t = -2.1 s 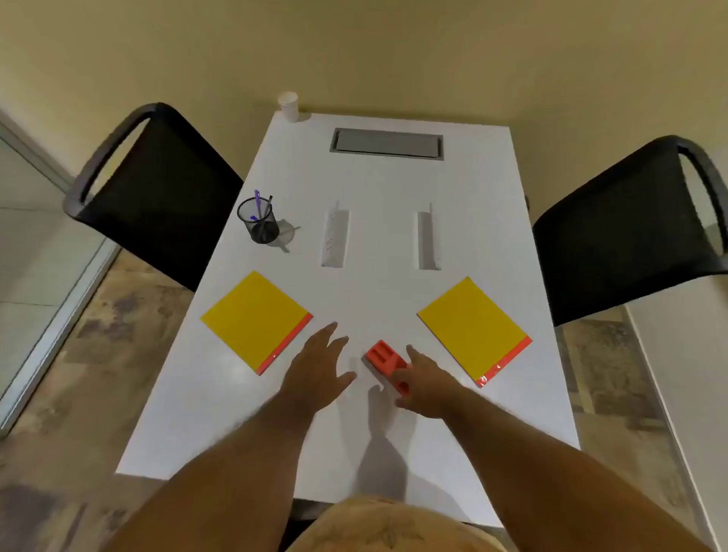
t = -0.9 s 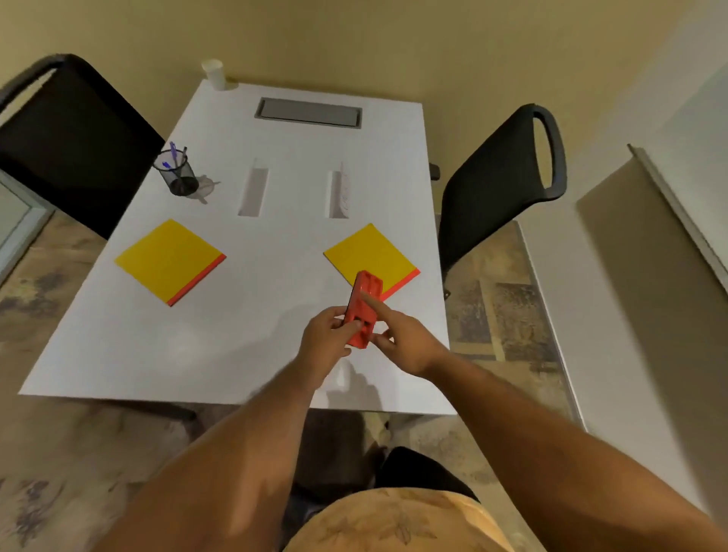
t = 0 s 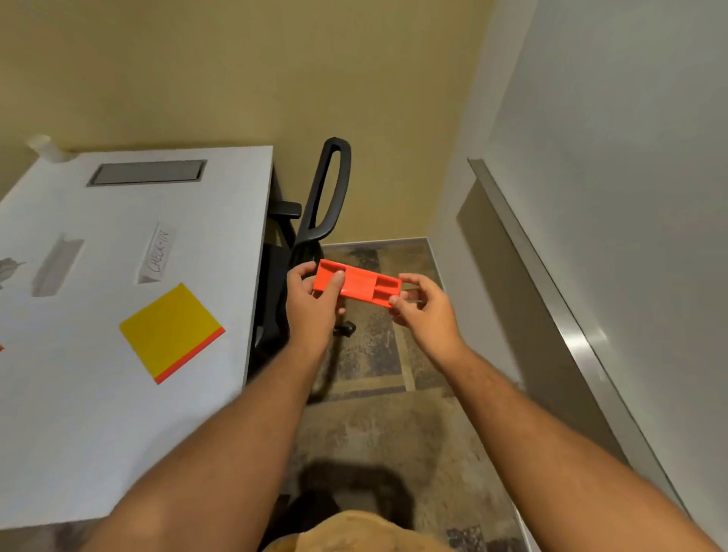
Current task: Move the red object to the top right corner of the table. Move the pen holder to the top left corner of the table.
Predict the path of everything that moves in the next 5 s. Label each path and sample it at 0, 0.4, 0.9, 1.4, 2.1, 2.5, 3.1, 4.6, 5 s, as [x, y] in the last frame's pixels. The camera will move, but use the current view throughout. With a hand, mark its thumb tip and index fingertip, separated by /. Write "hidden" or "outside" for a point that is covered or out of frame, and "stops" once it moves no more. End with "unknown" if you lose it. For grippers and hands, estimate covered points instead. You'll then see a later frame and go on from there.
red plastic eraser: [358, 283] [360, 182] [317, 117] [288, 114] [243, 114] [231, 134] [233, 146] [225, 151] [225, 151]
left hand: [339, 270]/[319, 262] [340, 171]/[325, 170] [300, 119]/[286, 113] [290, 109]/[267, 117] [242, 112]/[234, 114] [238, 140]/[228, 139] [244, 151]/[235, 153] [252, 250]/[238, 263] [261, 326]/[248, 344]
right hand: [396, 298]/[397, 279] [388, 204]/[391, 179] [340, 131]/[340, 111] [313, 116]/[304, 104] [257, 113]/[257, 104] [242, 134]/[246, 131] [247, 146]/[246, 143] [239, 219]/[230, 224] [240, 289]/[224, 292]

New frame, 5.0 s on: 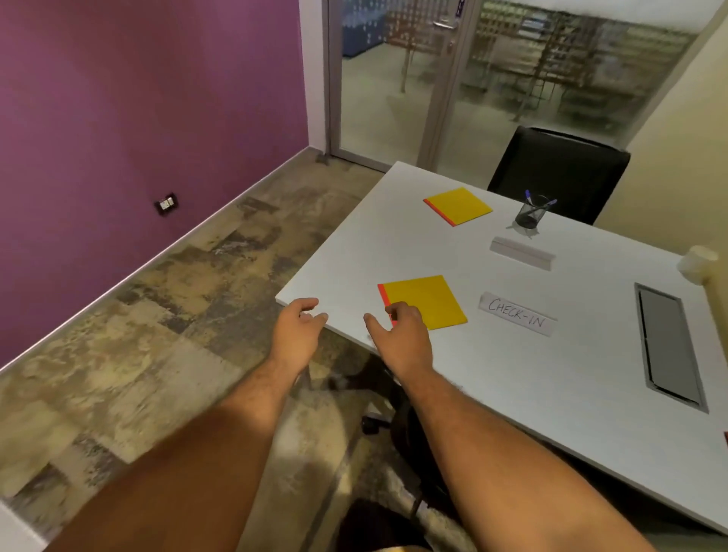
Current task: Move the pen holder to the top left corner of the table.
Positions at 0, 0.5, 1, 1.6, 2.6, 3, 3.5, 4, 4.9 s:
black mesh pen holder: [531, 212] [531, 212] [531, 212] [531, 212] [531, 212] [531, 212] [531, 212] [536, 207] [594, 200]
left hand: [321, 312]/[315, 301] [284, 230]/[284, 222] [319, 188]/[322, 185] [341, 149]/[347, 149] [444, 113]/[450, 113] [476, 122]/[483, 124] [490, 120]/[496, 124] [534, 141]/[545, 148] [592, 163]/[617, 176]
right hand: [365, 309]/[383, 307] [320, 234]/[337, 239] [338, 184]/[353, 195] [349, 150]/[362, 163] [455, 116]/[466, 127] [477, 125]/[484, 136] [495, 126]/[497, 136] [528, 161]/[531, 171] [599, 161]/[599, 159]

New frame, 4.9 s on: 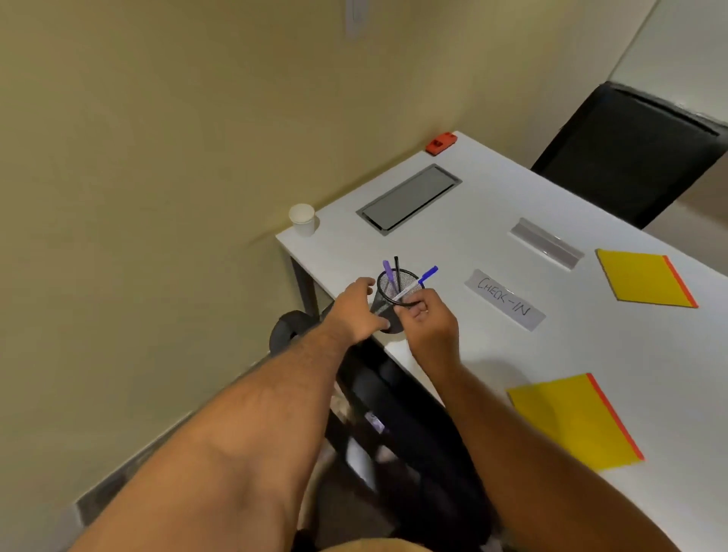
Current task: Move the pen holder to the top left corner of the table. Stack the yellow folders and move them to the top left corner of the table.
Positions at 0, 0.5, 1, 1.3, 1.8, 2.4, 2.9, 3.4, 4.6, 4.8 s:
black mesh pen holder: [396, 299] [317, 255] [319, 222] [345, 198] [339, 198] stops
left hand: [389, 329]/[373, 287] [295, 283]/[294, 241] [291, 237]/[288, 200] [293, 196]/[291, 179] [310, 183]/[309, 174] [311, 197]/[313, 184] [316, 232]/[318, 212] [391, 312]/[398, 285] [579, 408]/[567, 389] [584, 412]/[572, 392]
right hand: [398, 311]/[405, 307] [280, 268]/[330, 237] [284, 218]/[317, 205] [319, 189]/[350, 187] [322, 193]/[346, 189] [332, 206]/[365, 195] [342, 237]/[381, 221] [427, 329]/[469, 312] [650, 443]/[664, 430] [653, 436]/[665, 423]

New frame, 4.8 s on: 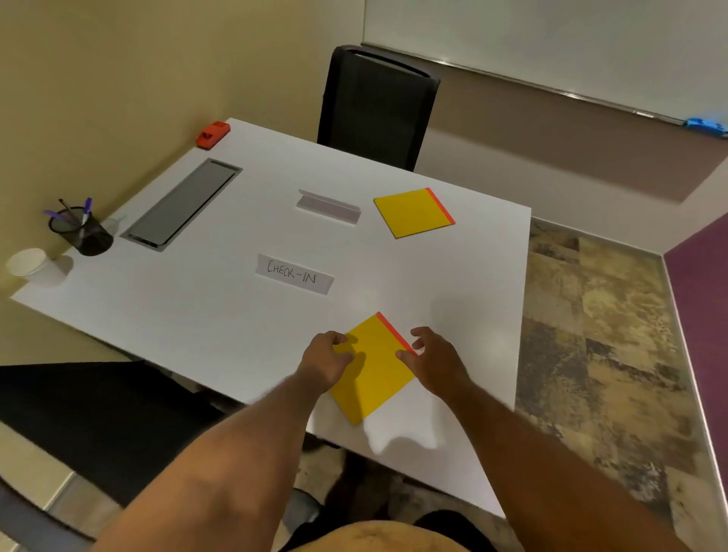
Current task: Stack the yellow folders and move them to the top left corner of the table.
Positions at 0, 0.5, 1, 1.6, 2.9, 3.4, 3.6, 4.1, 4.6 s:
yellow folder with red edge: [371, 368] [364, 371] [357, 369] [372, 359] [377, 274] [380, 265] [380, 259] [384, 245] [375, 288]
yellow folder with red edge: [414, 213] [414, 213] [414, 213] [414, 213] [406, 217] [403, 218] [406, 210] [411, 215] [418, 277]
left hand: [350, 354]/[343, 341] [347, 372]/[327, 359] [364, 376]/[336, 378] [374, 377]/[345, 378] [406, 260]/[402, 254] [402, 244]/[397, 241] [399, 242]/[395, 242] [395, 228]/[384, 225] [387, 287]/[376, 276]
right hand: [396, 353]/[411, 336] [403, 334]/[410, 317] [411, 345]/[408, 324] [421, 342]/[415, 327] [440, 217]/[447, 208] [435, 222]/[446, 213] [440, 214]/[438, 206] [428, 170]/[419, 181] [414, 198]/[386, 225]

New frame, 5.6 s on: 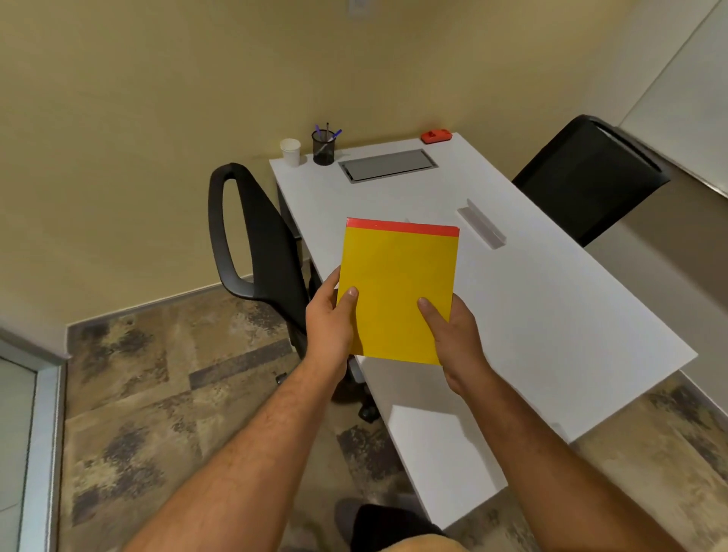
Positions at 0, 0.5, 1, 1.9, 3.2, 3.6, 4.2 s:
yellow folder with red edge: [398, 291] [387, 240] [349, 188] [283, 133] [361, 110] [385, 127] [383, 149]
left hand: [349, 292]/[343, 269] [346, 221]/[343, 210] [303, 184]/[308, 180] [230, 120]/[242, 120] [314, 100]/[319, 101] [330, 102]/[336, 94] [330, 108]/[337, 103]
right hand: [425, 298]/[429, 284] [405, 235]/[409, 226] [357, 178]/[364, 174] [272, 151]/[284, 147] [351, 122]/[361, 117] [377, 135]/[381, 129] [379, 154]/[384, 161]

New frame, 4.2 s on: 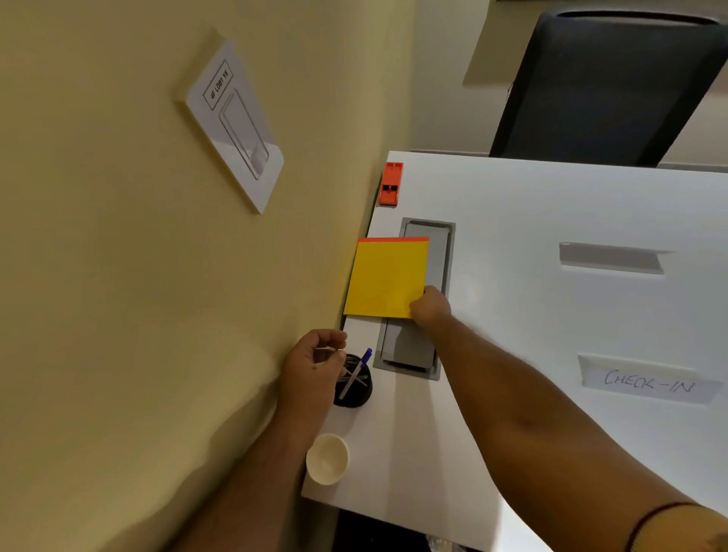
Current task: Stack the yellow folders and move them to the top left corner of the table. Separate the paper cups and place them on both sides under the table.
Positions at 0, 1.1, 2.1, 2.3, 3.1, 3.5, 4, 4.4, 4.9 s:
white paper cup: [328, 459] [328, 459] [375, 539] outside outside [574, 510] outside outside outside
white paper cup: [328, 459] [328, 459] [382, 535] outside outside [592, 505] outside outside outside
left hand: [337, 354]/[343, 339] [334, 427]/[336, 406] outside/[337, 514] outside outside/[568, 536] outside/[582, 492] outside outside outside
right hand: [417, 301]/[422, 298] [339, 424]/[348, 421] [417, 542]/[412, 534] outside outside [626, 547]/[619, 533] outside outside outside

